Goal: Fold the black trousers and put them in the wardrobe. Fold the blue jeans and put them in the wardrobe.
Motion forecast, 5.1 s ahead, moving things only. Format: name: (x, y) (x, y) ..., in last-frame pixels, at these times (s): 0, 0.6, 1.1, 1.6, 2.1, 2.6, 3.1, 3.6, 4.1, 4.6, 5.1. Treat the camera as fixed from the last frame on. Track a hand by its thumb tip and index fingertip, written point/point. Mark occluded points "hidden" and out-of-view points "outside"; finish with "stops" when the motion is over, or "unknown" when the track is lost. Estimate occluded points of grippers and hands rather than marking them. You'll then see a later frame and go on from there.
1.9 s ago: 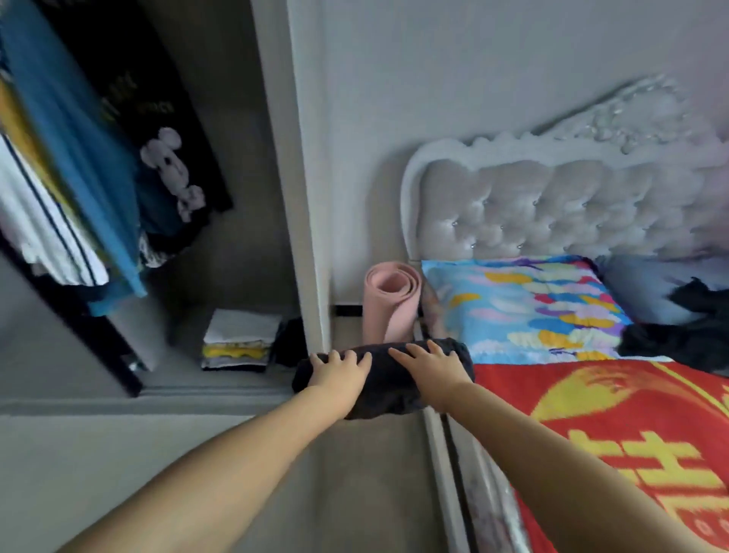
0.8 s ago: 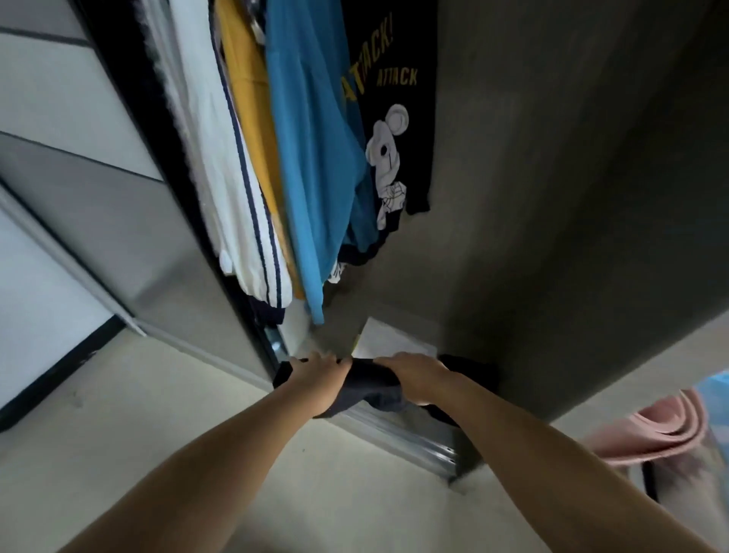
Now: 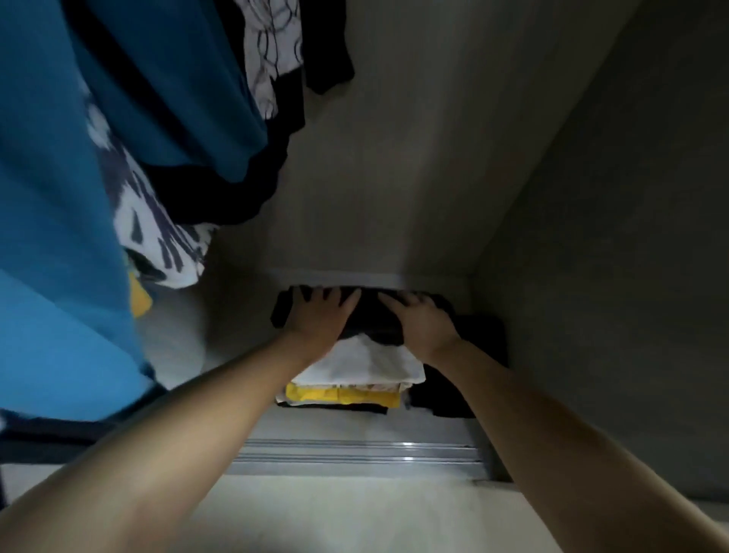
black trousers: (368, 315) (336, 350) (344, 342) (344, 342) (344, 342) hidden hidden hidden hidden hidden hidden
left hand: (331, 321)/(356, 283) (305, 384)/(332, 345) (332, 329)/(337, 312) (360, 215)/(358, 236) (611, 43)/(571, 74) unknown
right hand: (396, 329)/(380, 291) (356, 381)/(335, 346) (370, 338)/(375, 320) (437, 226)/(446, 235) outside unknown

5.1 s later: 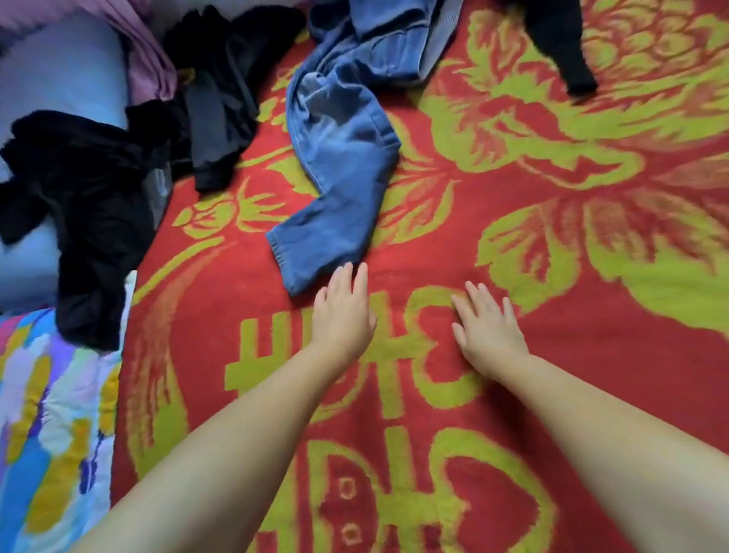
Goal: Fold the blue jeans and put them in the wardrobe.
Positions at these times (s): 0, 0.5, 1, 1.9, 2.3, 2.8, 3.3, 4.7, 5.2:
blue jeans: (345, 120) (344, 160) (370, 160) (332, 387) (354, 357) (385, 372) (465, 434) (618, 443) (547, 406)
left hand: (368, 306)/(358, 259) (343, 249)/(347, 244) (362, 381)/(367, 382) outside (404, 472)/(411, 441) (571, 465)/(525, 387) outside/(650, 510) (526, 425)/(529, 408) (281, 335)/(292, 331)
right hand: (454, 320)/(456, 289) (451, 332)/(451, 303) (442, 366)/(457, 294) outside (548, 395)/(541, 376) (562, 406)/(574, 399) (643, 340)/(662, 339) (641, 349)/(637, 349) (391, 412)/(367, 398)

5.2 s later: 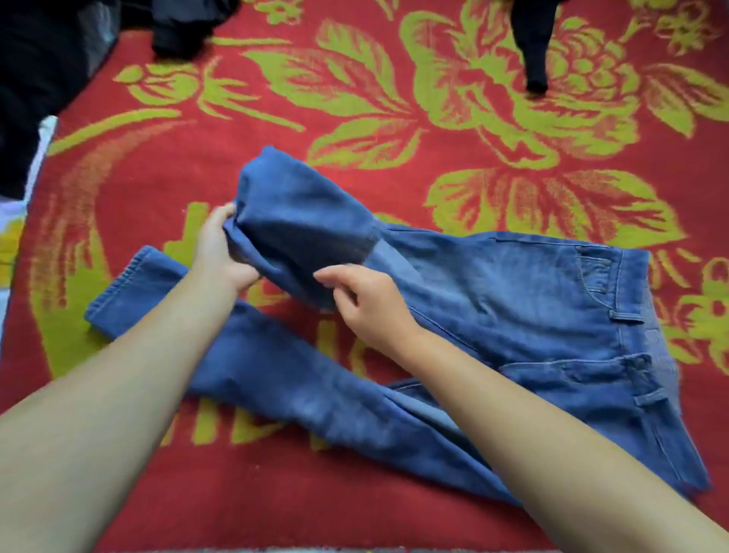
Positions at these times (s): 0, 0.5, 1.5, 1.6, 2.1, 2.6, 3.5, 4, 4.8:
blue jeans: (456, 314) (393, 311) (348, 317) (349, 319) (380, 312) (329, 278) (338, 331) (323, 421) (407, 436)
left hand: (244, 204)/(260, 200) (163, 290)/(179, 276) (59, 479)/(55, 469) (35, 482)/outside (112, 362)/(123, 359) (111, 277)/(123, 266) (68, 299)/(74, 279) (74, 493)/(99, 467) (477, 440)/(481, 409)
right hand: (340, 287)/(321, 274) (334, 371)/(338, 346) (329, 371)/(320, 364) (344, 378)/(340, 372) (343, 384)/(355, 378) (319, 317)/(317, 307) (390, 276)/(391, 262) (365, 484)/(339, 460) (685, 417)/(657, 395)

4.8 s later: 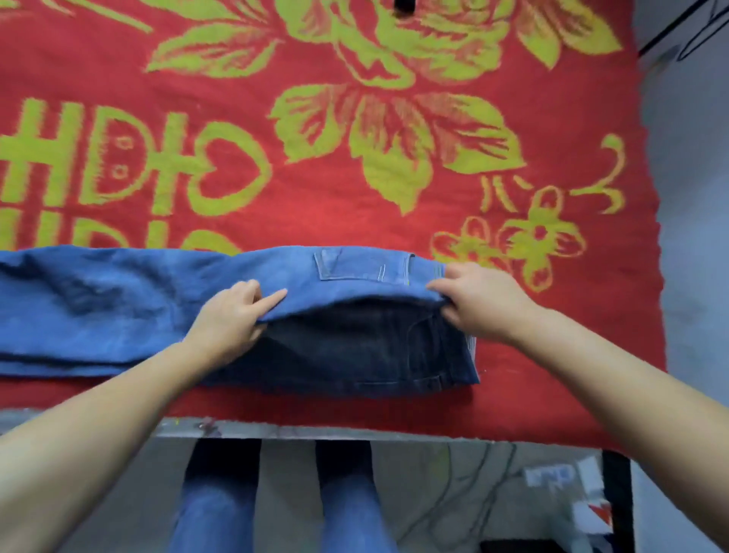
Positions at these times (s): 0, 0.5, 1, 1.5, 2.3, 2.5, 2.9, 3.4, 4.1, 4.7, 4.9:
blue jeans: (194, 308) (217, 312) (262, 304) (244, 306) (150, 306) (146, 306) (113, 315) (158, 309) (278, 308) (279, 318) (287, 316)
left hand: (258, 315)/(278, 294) (329, 368)/(327, 343) (219, 363)/(226, 323) (144, 362)/(152, 346) outside outside outside outside (104, 313)/(97, 273) (107, 307)/(70, 282) (85, 304)/(69, 288)
right hand: (440, 301)/(430, 285) (446, 328)/(450, 325) (467, 315)/(487, 276) (295, 349)/(294, 337) (124, 330)/(134, 292) (119, 326)/(128, 290) (66, 340)/(56, 304) (73, 338)/(58, 293) (187, 292)/(201, 279) (178, 334)/(184, 298) (134, 316)/(164, 290)

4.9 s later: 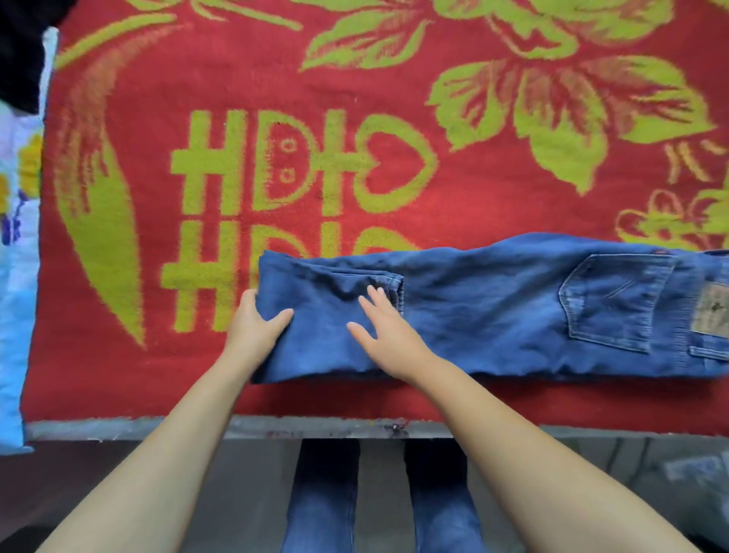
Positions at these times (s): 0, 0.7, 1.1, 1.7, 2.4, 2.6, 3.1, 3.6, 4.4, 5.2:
blue jeans: (490, 314) (573, 303) (572, 310) (720, 305) (668, 296) (668, 296) (668, 282) outside (435, 125) outside
left hand: (290, 312)/(270, 297) (480, 318)/(466, 277) (447, 312)/(428, 301) (727, 335)/outside (647, 262)/(656, 227) (649, 273)/(680, 239) (592, 264)/(632, 279) (688, 243)/outside (344, 399)/(401, 239) outside
right hand: (349, 322)/(360, 293) (554, 304)/(566, 264) (533, 318)/(543, 282) outside (692, 306)/(720, 287) (704, 305)/outside (587, 319)/(635, 294) outside (552, 292)/(471, 86) outside

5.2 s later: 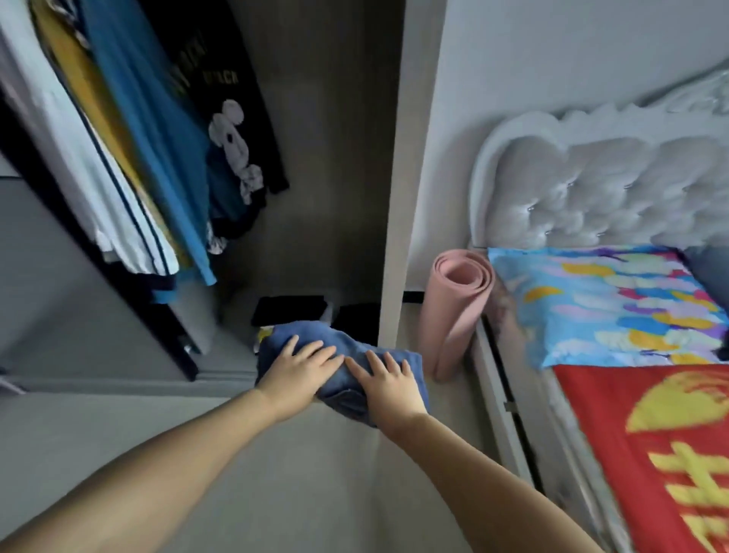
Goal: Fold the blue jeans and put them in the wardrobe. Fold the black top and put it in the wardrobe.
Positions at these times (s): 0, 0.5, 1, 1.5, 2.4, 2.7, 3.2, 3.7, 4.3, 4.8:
blue jeans: (344, 365) (286, 343) (314, 264) (351, 306) (327, 289) (327, 289) hidden hidden hidden hidden
left hand: (315, 375)/(339, 346) (264, 345)/(280, 321) (306, 274)/(306, 259) (342, 325)/(347, 311) (325, 264)/(329, 256) (313, 232)/(316, 234) (404, 314)/(401, 319) (721, 538)/(678, 517) outside outside
right hand: (349, 396)/(348, 353) (299, 347)/(286, 318) (323, 261)/(313, 247) (356, 335)/(351, 321) (344, 265)/(347, 263) (328, 239)/(335, 242) (438, 344)/(447, 357) outside outside outside

